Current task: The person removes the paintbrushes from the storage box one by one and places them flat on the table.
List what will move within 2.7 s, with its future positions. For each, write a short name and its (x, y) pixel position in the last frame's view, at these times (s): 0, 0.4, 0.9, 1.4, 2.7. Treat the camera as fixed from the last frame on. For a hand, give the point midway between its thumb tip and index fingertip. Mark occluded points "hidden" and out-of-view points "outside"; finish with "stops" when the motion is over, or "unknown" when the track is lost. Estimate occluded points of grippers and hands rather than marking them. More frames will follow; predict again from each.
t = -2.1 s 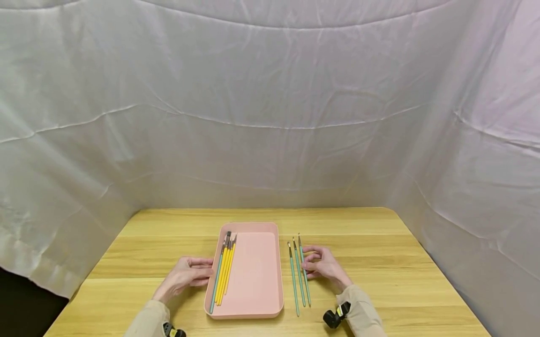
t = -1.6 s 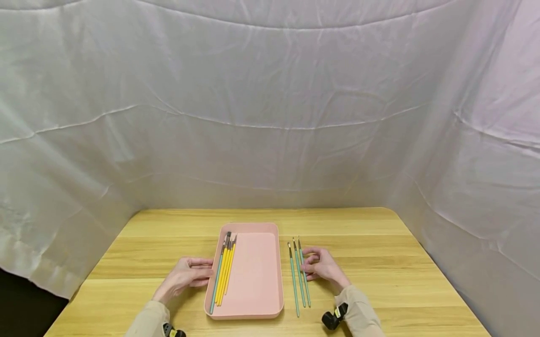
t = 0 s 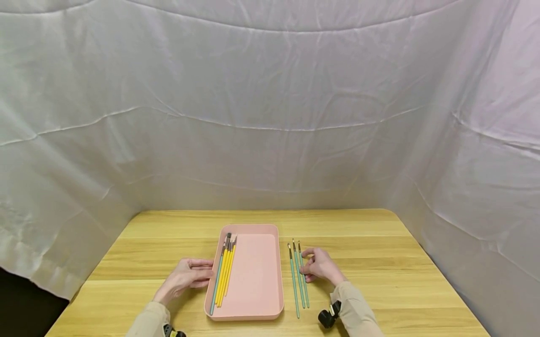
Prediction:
right hand: (302, 264) (301, 265) (302, 263) (302, 260) (274, 251)

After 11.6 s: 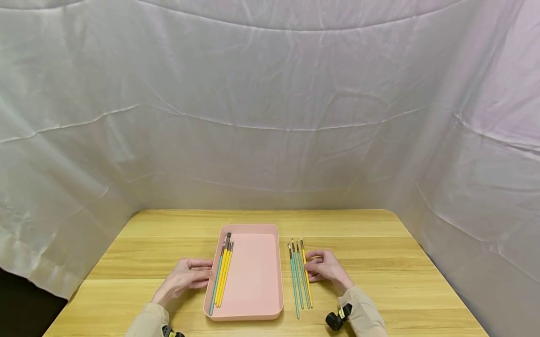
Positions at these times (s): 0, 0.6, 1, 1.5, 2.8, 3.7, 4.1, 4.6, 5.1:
right hand: (305, 263) (306, 265) (305, 265) (304, 263) (292, 254) (275, 249) (266, 249) (257, 246) (247, 247)

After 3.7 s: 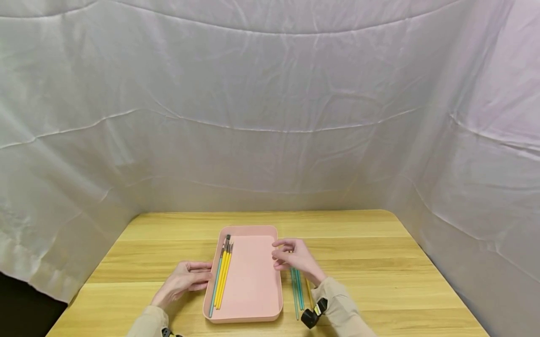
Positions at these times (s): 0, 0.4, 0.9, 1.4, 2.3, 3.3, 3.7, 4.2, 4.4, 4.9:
right hand: (274, 250) (264, 250) (255, 247) (245, 249) (233, 256) (232, 262) (231, 262) (231, 261) (231, 263) (230, 265)

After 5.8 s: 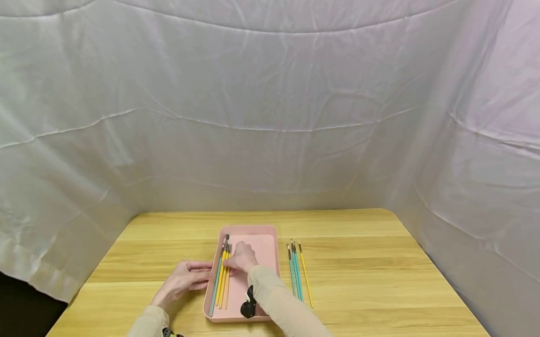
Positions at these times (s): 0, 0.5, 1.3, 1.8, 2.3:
right hand: (229, 263) (228, 263) (232, 261) (233, 259) (236, 255)

